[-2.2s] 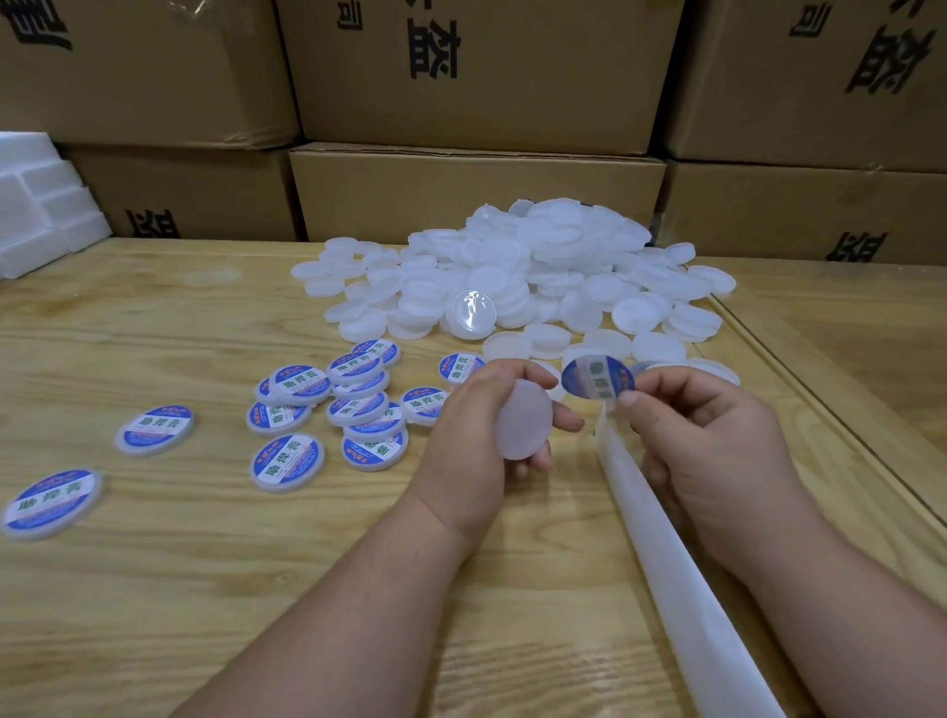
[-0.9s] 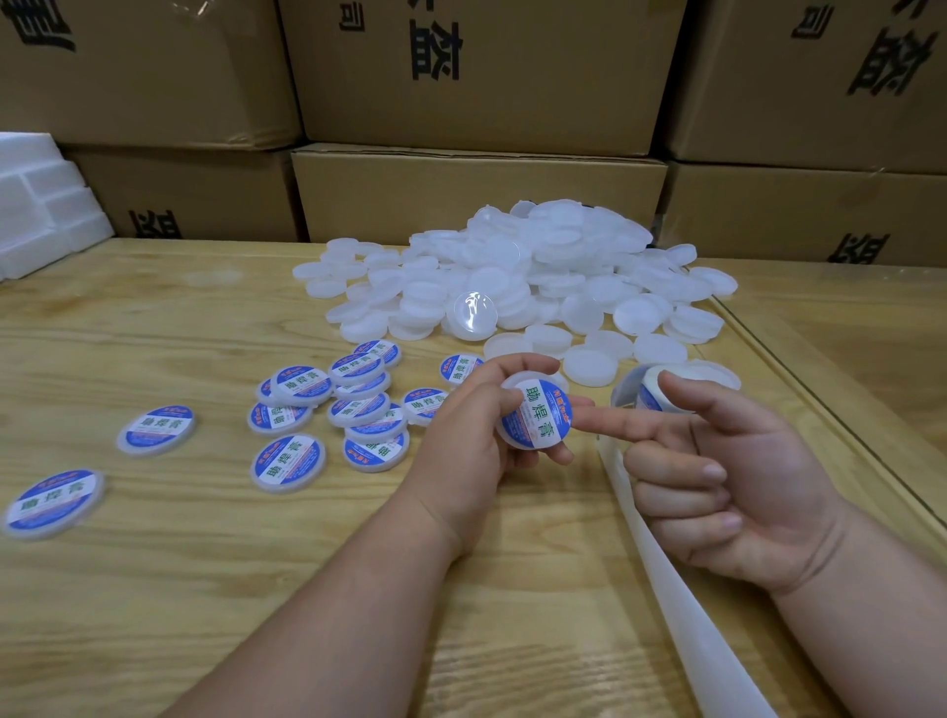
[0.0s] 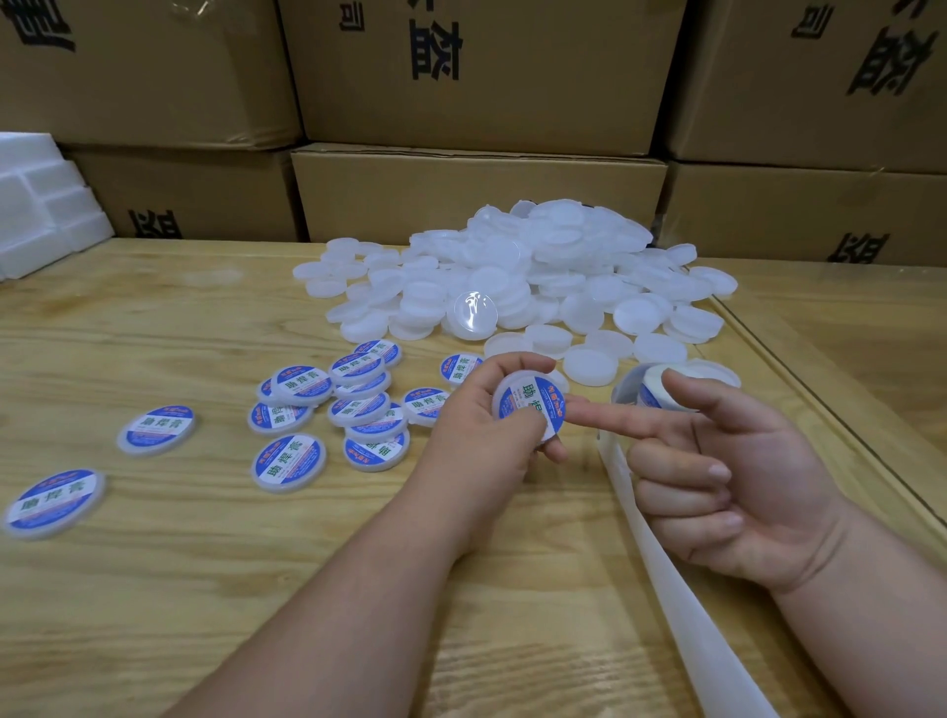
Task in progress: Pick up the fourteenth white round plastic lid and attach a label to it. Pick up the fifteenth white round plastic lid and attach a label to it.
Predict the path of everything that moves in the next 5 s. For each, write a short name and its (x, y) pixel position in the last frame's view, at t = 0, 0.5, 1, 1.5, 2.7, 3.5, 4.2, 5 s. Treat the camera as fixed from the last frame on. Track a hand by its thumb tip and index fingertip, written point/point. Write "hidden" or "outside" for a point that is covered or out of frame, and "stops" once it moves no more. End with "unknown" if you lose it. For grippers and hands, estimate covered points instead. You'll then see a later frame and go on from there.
white round plastic lid: (528, 407) (508, 392) (483, 369) (416, 384) stops
white round plastic lid: hidden hidden (539, 383) (539, 383) (555, 440) (550, 427) (544, 430) (505, 407)
round blue and white label: (531, 406) (508, 390) (483, 368) hidden (417, 383) stops
left hand: (532, 429)/(560, 372) (564, 382)/(546, 368) (484, 359)/(481, 320) (432, 372)/(343, 347) (565, 436)/(564, 375) (565, 417)/(591, 396) (577, 426)/(585, 409) (526, 411)/(561, 381)
right hand: (658, 382)/(553, 415) (687, 366)/(583, 379) (694, 360)/(623, 365) (684, 363)/(620, 369) (636, 394)/(653, 434) (606, 444)/(589, 421) (595, 452)/(592, 431) (603, 426)/(594, 417)

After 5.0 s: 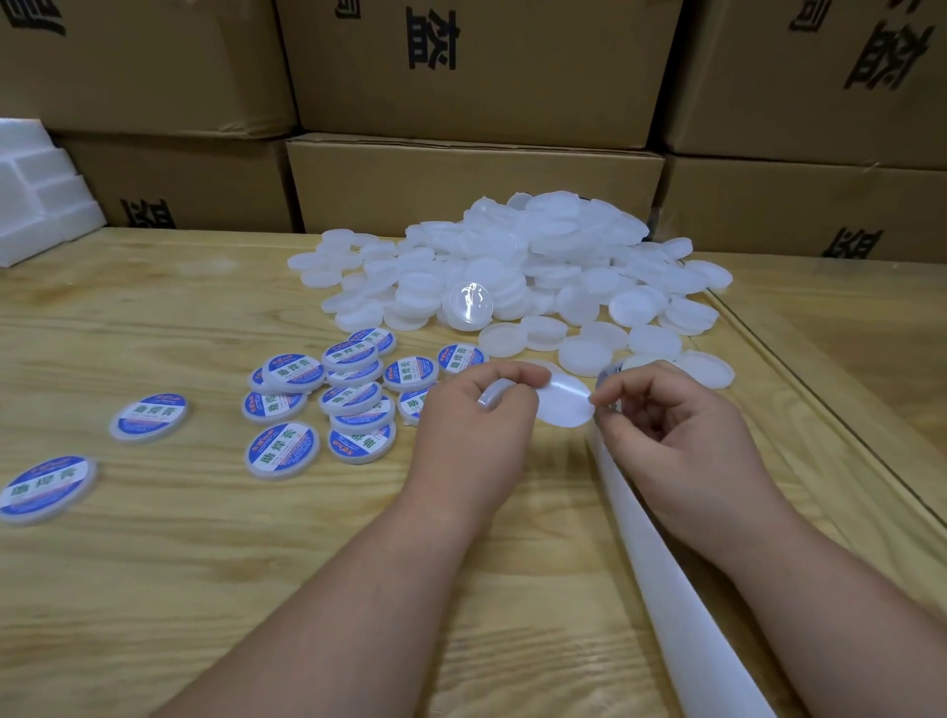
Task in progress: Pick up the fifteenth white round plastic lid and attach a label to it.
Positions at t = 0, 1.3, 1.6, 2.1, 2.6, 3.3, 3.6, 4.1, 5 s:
white round plastic lid: (499, 394) (524, 401) (529, 402) (531, 404) (529, 402) (522, 396) (512, 379) (509, 383) (459, 387)
round blue and white label: (562, 400) (540, 403) (535, 403) (535, 404) (534, 402) (525, 396) (513, 377) (511, 382) (459, 386)
left hand: (520, 399)/(555, 368) (515, 383)/(546, 362) (511, 389)/(547, 363) (517, 388)/(551, 362) (523, 416)/(551, 366) (539, 379)/(551, 350) (491, 342)/(523, 330) (479, 325)/(528, 336) (475, 347)/(445, 300)
right hand: (597, 414)/(588, 404) (628, 383)/(551, 414) (631, 384)/(555, 416) (627, 387)/(559, 418) (624, 386)/(551, 417) (635, 392)/(547, 412) (648, 384)/(551, 395) (653, 367)/(585, 378) (652, 367)/(588, 379)

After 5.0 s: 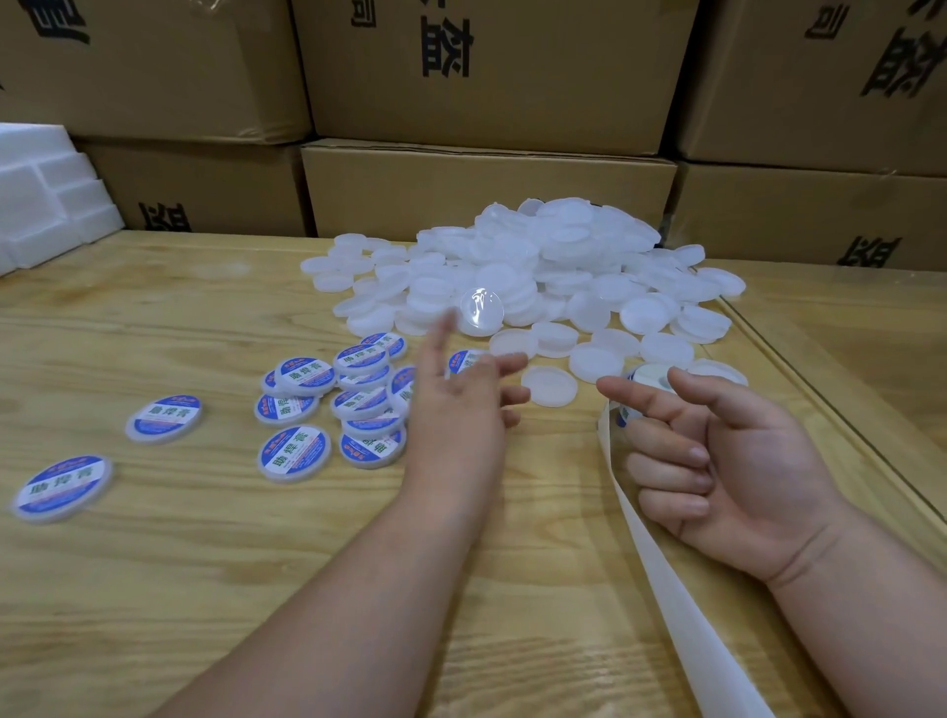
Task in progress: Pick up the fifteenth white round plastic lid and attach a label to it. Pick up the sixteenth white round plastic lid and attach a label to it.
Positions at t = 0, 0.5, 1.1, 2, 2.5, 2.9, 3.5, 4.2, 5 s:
white round plastic lid: (472, 394) (444, 395) stops
white round plastic lid: (549, 386) (582, 441) (575, 449) (596, 517) (612, 568) (574, 468) (575, 433) stops
round blue and white label: (472, 392) (444, 394) stops
round blue and white label: hidden hidden hidden hidden hidden hidden (637, 468) (635, 467) (596, 433)
label roll with backing strip: (653, 386) (653, 386) (663, 384) (672, 364) (670, 371) (670, 373) stops
left hand: (487, 354)/(457, 307) (580, 449)/(587, 404) (617, 438)/(606, 461) (657, 517)/(629, 528) (682, 531)/(661, 548) (608, 401)/(602, 419) (635, 445)/(624, 414) (643, 450)/(628, 419) (635, 436)/(632, 414)
right hand: (666, 376)/(601, 388) (663, 375)/(600, 388) (643, 391)/(660, 415) (631, 391)/(634, 422) (645, 386)/(630, 426) (609, 415)/(620, 437) (627, 425)/(623, 461) (633, 431)/(625, 456) (624, 439)/(623, 469)

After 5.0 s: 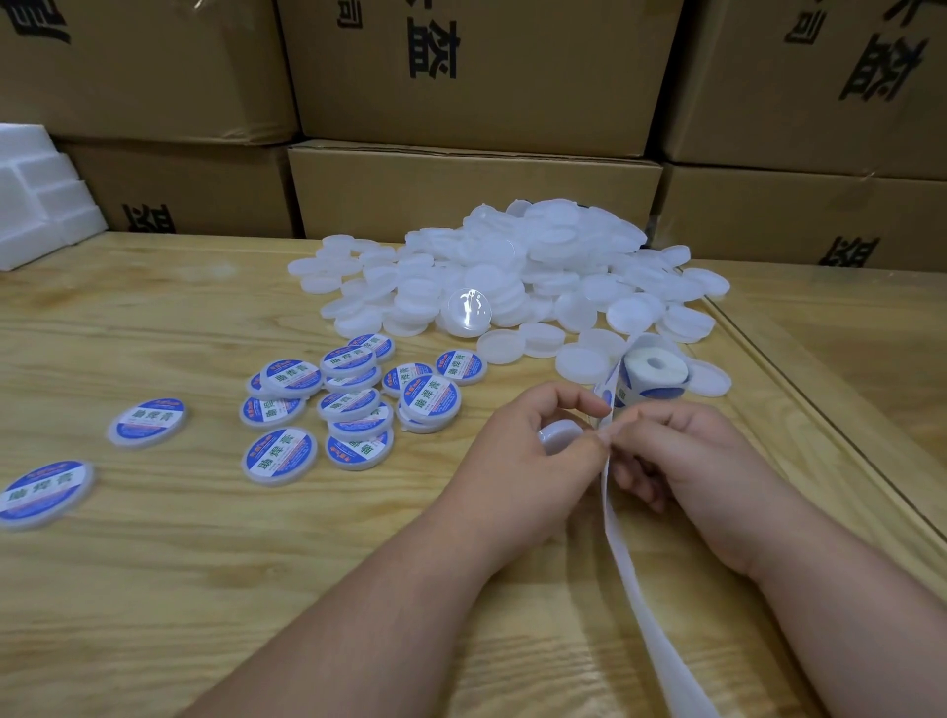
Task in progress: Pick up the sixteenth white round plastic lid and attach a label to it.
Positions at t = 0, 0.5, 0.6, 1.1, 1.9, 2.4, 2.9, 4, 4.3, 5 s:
white round plastic lid: (559, 435) (519, 431) (514, 430) (509, 429) (515, 422) (527, 412) (535, 413) (526, 408) (510, 402) (493, 372)
round blue and white label: (580, 432) (554, 410) (544, 405) (541, 371) (604, 364) (552, 411) (543, 413) (530, 407) (512, 400) (493, 369)
left hand: (617, 435)/(615, 413) (542, 401)/(555, 379) (536, 392)/(546, 374) (529, 384)/(541, 372) (487, 371)/(525, 357) (507, 378)/(548, 369) (522, 395)/(553, 372) (526, 430)/(540, 365) (530, 384)/(531, 356) (522, 347)/(506, 352)
right hand: (607, 438)/(607, 468) (626, 429)/(638, 460) (626, 433)/(642, 463) (608, 462)/(642, 506) (620, 384)/(620, 392) (610, 409)/(574, 432) (609, 409)/(568, 436) (608, 414)/(549, 431) (621, 400)/(563, 406) (634, 391)/(595, 392)

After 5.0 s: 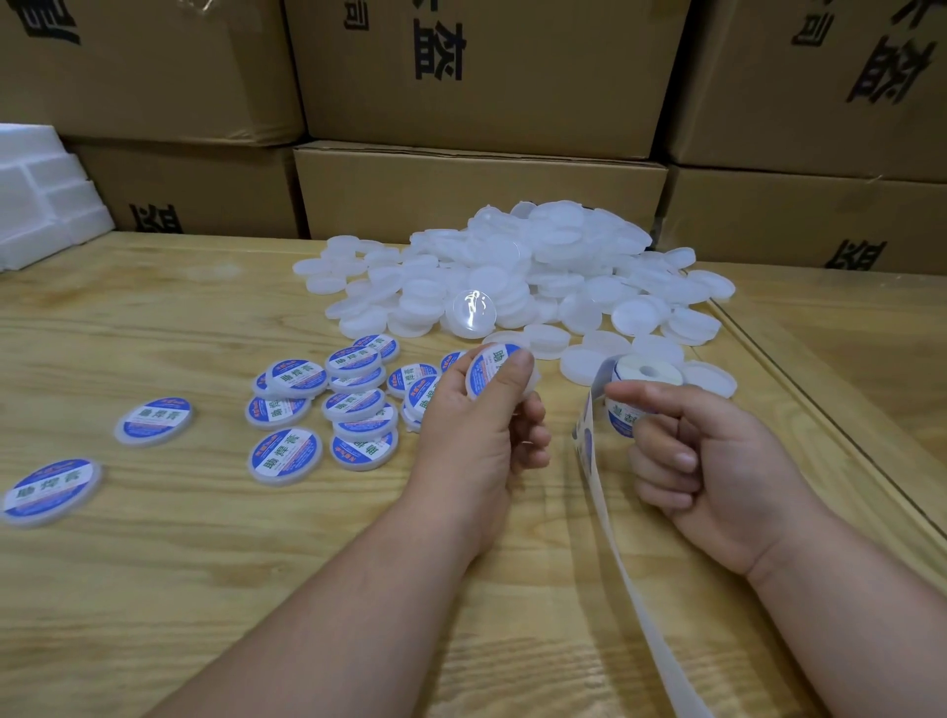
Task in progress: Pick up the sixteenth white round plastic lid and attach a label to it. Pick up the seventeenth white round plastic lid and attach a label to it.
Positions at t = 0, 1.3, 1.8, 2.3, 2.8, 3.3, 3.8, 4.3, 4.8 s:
white round plastic lid: (499, 373) (401, 455) stops
round blue and white label: (499, 370) (400, 452) stops
left hand: (528, 349)/(512, 353) (525, 423)/(509, 354) (557, 431)/(553, 382) (563, 410)/(552, 345) (558, 344)/(529, 281) (568, 325)/(541, 296) (588, 377)/(571, 355) (590, 483)/(573, 410) (562, 441)/(519, 374)
right hand: (640, 394)/(601, 394) (634, 398)/(595, 400) (631, 401)/(593, 405) (631, 402)/(614, 411) (616, 407)/(603, 412) (603, 396)/(604, 366) (635, 391)/(624, 407) (626, 399)/(675, 469) (609, 433)/(637, 468)

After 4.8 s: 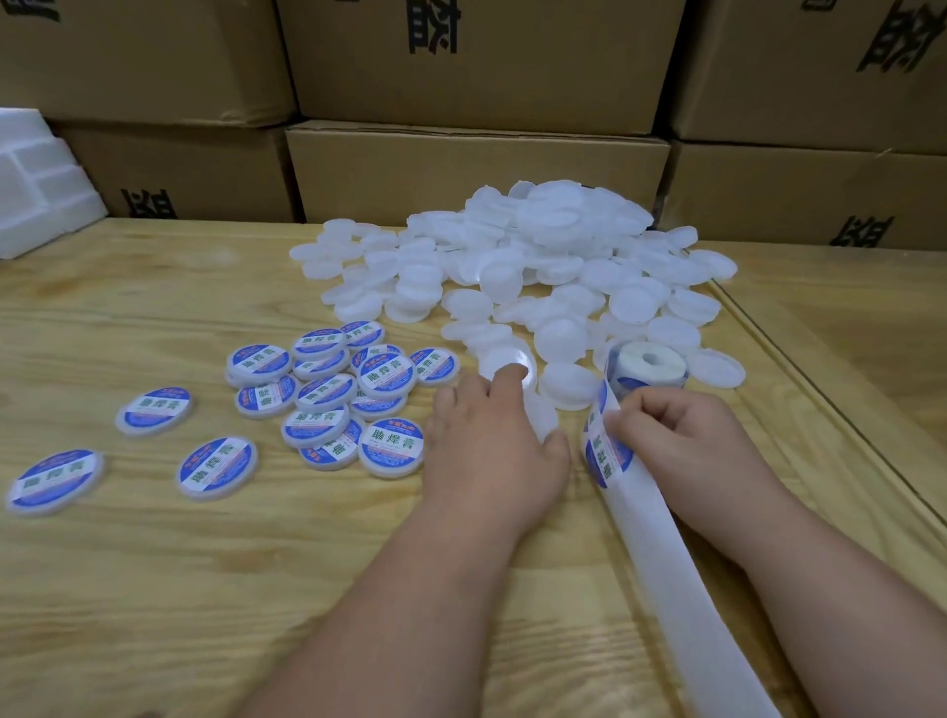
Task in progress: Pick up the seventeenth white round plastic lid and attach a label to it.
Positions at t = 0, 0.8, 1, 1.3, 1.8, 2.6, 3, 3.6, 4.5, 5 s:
white round plastic lid: (539, 416) (570, 385) (577, 421) (576, 420) (566, 409) (543, 394) (524, 387) (511, 389) (525, 389) (544, 383)
round blue and white label: (607, 444) (605, 433) (609, 424) (616, 410) (609, 399) (597, 381) (578, 386) (539, 368) (622, 338) (553, 384)
left hand: (559, 426)/(517, 360) (568, 381)/(601, 369) (636, 423)/(626, 416) (637, 422)/(626, 402) (607, 408)/(621, 383) (600, 378)/(580, 355) (559, 374)/(574, 357) (534, 349)/(551, 338) (499, 365)/(528, 335) (519, 359)/(554, 341)
right hand: (606, 419)/(633, 453) (608, 398)/(614, 434) (608, 387)/(609, 429) (621, 412)/(637, 438) (600, 398)/(595, 429) (609, 412)/(595, 388) (629, 420)/(607, 354) (642, 376)/(624, 387) (652, 358)/(650, 380) (647, 366)/(573, 399)

